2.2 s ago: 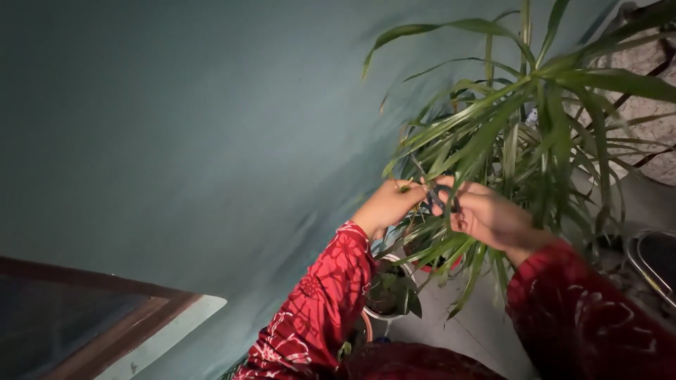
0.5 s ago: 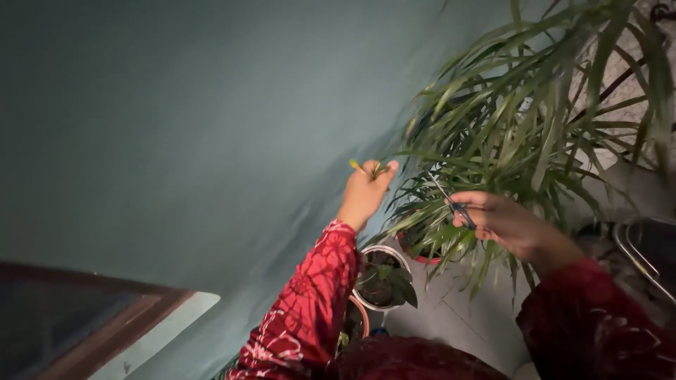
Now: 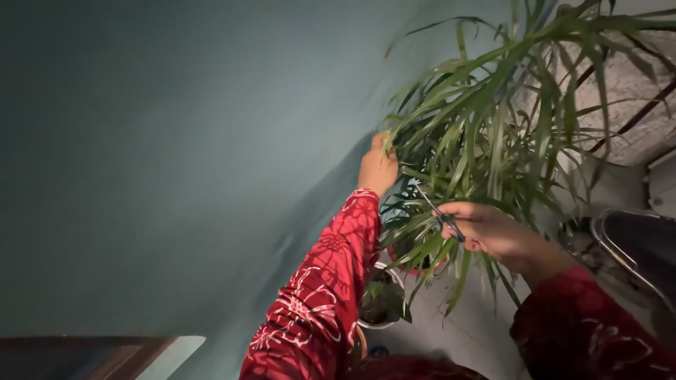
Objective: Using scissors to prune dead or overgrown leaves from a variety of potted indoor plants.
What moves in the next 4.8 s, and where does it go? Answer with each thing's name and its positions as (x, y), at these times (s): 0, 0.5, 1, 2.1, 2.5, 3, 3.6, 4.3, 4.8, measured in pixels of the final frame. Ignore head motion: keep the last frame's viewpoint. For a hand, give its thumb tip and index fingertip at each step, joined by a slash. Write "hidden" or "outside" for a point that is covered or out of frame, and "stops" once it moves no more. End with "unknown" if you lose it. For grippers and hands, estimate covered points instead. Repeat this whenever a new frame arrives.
small black-handled scissors: (439, 214) (449, 202) (439, 206) (429, 219) (436, 210) (461, 229) (440, 226) (408, 219) (435, 232)
bunch of yellowed leaf clippings: (388, 146) (380, 176) (358, 187) (374, 193) (343, 186) (362, 178) (372, 191) (357, 202) (353, 205)
left hand: (390, 152)/(385, 134) (402, 178)/(400, 183) (382, 188)/(375, 201) (399, 203)/(396, 206) (359, 188)/(360, 192) (377, 172)/(381, 187) (391, 192)/(391, 198) (377, 206)/(385, 208) (378, 210)/(381, 213)
right hand: (446, 225)/(436, 216) (456, 205)/(443, 192) (451, 210)/(437, 199) (439, 227)/(426, 215) (447, 222)/(436, 210) (471, 241)/(459, 227) (450, 232)/(437, 223) (419, 231)/(406, 219) (446, 242)/(425, 233)

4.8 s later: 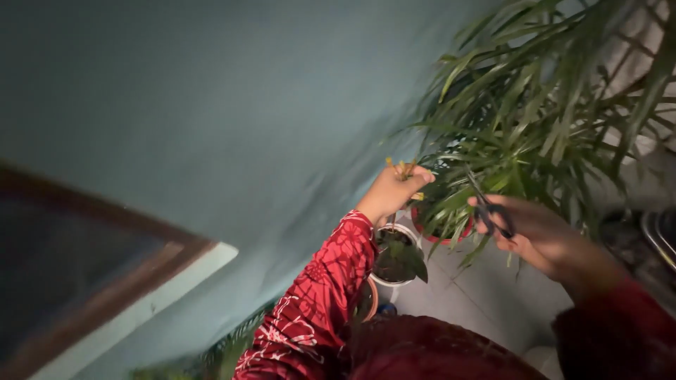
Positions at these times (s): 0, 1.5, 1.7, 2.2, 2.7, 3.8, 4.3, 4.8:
small black-handled scissors: (487, 206) (390, 219) (389, 225) (388, 247) hidden (282, 189) (284, 180) (285, 195)
bunch of yellowed leaf clippings: (402, 170) (247, 176) (250, 178) (256, 183) (252, 186) (248, 190) (234, 167) (233, 168)
left hand: (428, 177)/(430, 181) (257, 187)/(254, 186) (250, 188)/(249, 185) (250, 187)/(250, 163) (250, 183)/(249, 162) (251, 186)/(250, 162) (247, 189)/(246, 168) (237, 179)/(232, 157)
right hand: (498, 215)/(474, 207) (396, 228)/(389, 224) (389, 232)/(384, 226) (394, 266)/(390, 251) outside/(280, 329) (288, 194)/(283, 182) (289, 192)/(287, 173) (291, 208)/(288, 187)

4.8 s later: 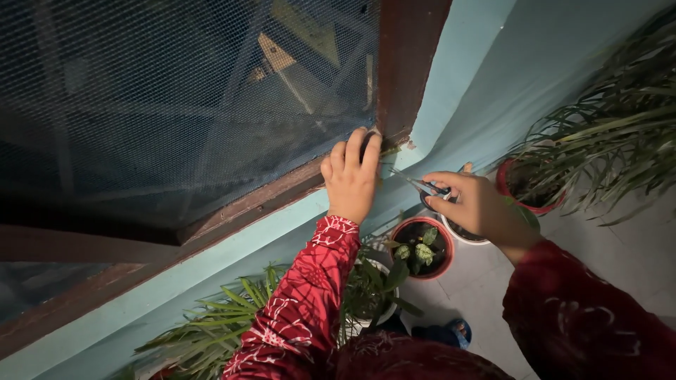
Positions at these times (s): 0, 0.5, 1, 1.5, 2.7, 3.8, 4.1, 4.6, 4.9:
small black-handled scissors: (421, 186) (404, 182) (409, 173) (404, 189) (401, 202) (437, 177) (446, 197) (444, 203) (442, 204)
bunch of yellowed leaf clippings: (389, 150) (389, 165) (391, 164) (381, 164) stops
left hand: (370, 159)/(375, 135) (366, 164)/(377, 132) (369, 174)/(377, 155) (335, 177)/(333, 173) (328, 170)/(366, 150) (400, 190)/(400, 185) (361, 175)/(362, 160) (362, 189)/(363, 175) (367, 192)/(361, 178)
right hand: (428, 202)/(425, 177) (411, 192)/(405, 174) (417, 185)/(411, 167) (414, 202)/(407, 182) (405, 209)/(395, 187) (424, 192)/(436, 170) (437, 213)/(444, 191) (438, 220)/(441, 196) (439, 219)/(442, 196)

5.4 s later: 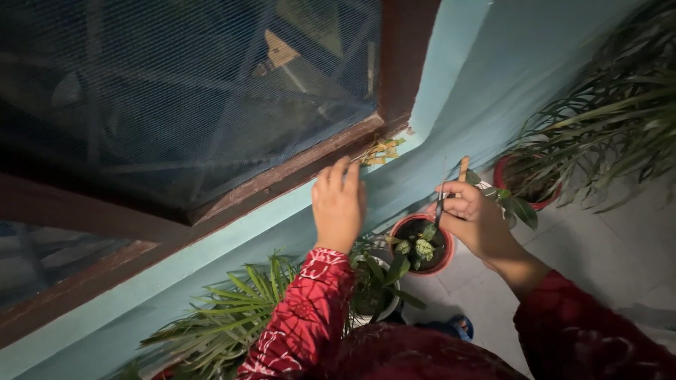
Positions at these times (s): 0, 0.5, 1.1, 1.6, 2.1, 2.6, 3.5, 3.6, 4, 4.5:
small black-handled scissors: (440, 201) (483, 241) (571, 315) (580, 316) (525, 223) (515, 228) (511, 222) (506, 210) (482, 220) (538, 272)
left hand: (362, 184)/(356, 161) (358, 194)/(370, 173) (431, 181)/(433, 179) (458, 189)/(458, 187) (506, 193)/(503, 198) (498, 191)/(495, 195) (305, 212)/(304, 204) (278, 223)/(276, 215) (258, 226)/(250, 221) (419, 260)/(416, 237)
right hand: (440, 217)/(440, 189) (483, 257)/(480, 231) (579, 336)/(578, 318) (587, 328)/(581, 309) (535, 232)/(522, 216) (527, 239)/(513, 223) (530, 226)/(511, 215) (513, 211)/(501, 215) (491, 228)/(478, 216) (553, 288)/(534, 266)

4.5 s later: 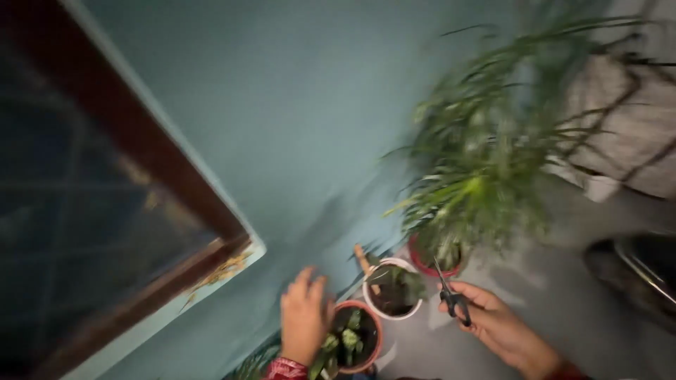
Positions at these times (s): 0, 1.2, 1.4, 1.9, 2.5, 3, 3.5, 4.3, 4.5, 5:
small black-handled scissors: (449, 293) (633, 240) (644, 244) (635, 165) (618, 81) (595, 69) (564, 99) (559, 128) (563, 130) (565, 139)
left hand: (330, 301)/(323, 278) (497, 295)/(485, 288) (581, 277)/(567, 268) (627, 155)/(619, 151) (553, 126)/(542, 120) (524, 145)/(516, 151) (582, 130)/(569, 132) (593, 140)/(582, 145) (597, 138)/(588, 138) (599, 139)/(589, 141)
right hand: (460, 307)/(448, 288) (646, 253)/(620, 241) (657, 250)/(630, 243) (656, 165)/(625, 164) (637, 80)/(606, 86) (608, 65)/(579, 77) (578, 88)/(548, 104) (567, 120)/(547, 135) (573, 124)/(551, 139) (576, 133)/(553, 150)

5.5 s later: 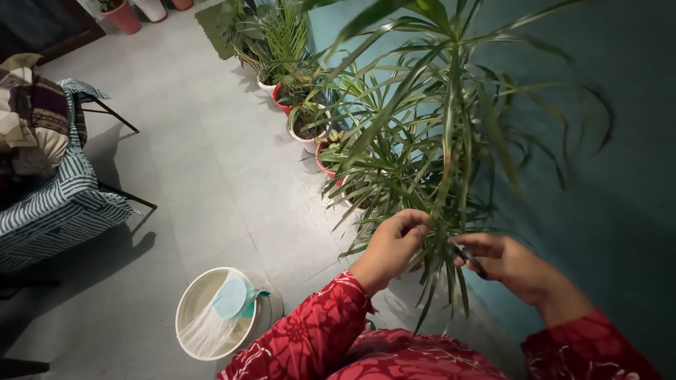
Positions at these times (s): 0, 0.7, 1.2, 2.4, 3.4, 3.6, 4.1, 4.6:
small black-handled scissors: (465, 256) (463, 260) (456, 246) (546, 250) (504, 212) (504, 212) (515, 202) (525, 191)
left hand: (424, 226)/(431, 223) (415, 221)/(420, 226) (415, 223)/(419, 229) (485, 163)/(491, 166) (467, 204)/(472, 211) (467, 209)/(470, 218) (441, 196)/(449, 195) (429, 175)/(429, 194)
right hand: (469, 268)/(452, 243) (468, 268)/(450, 247) (462, 251)/(447, 238) (557, 265)/(537, 244) (519, 219)/(487, 204) (519, 218)/(486, 205) (522, 212)/(496, 195) (534, 198)/(521, 184)

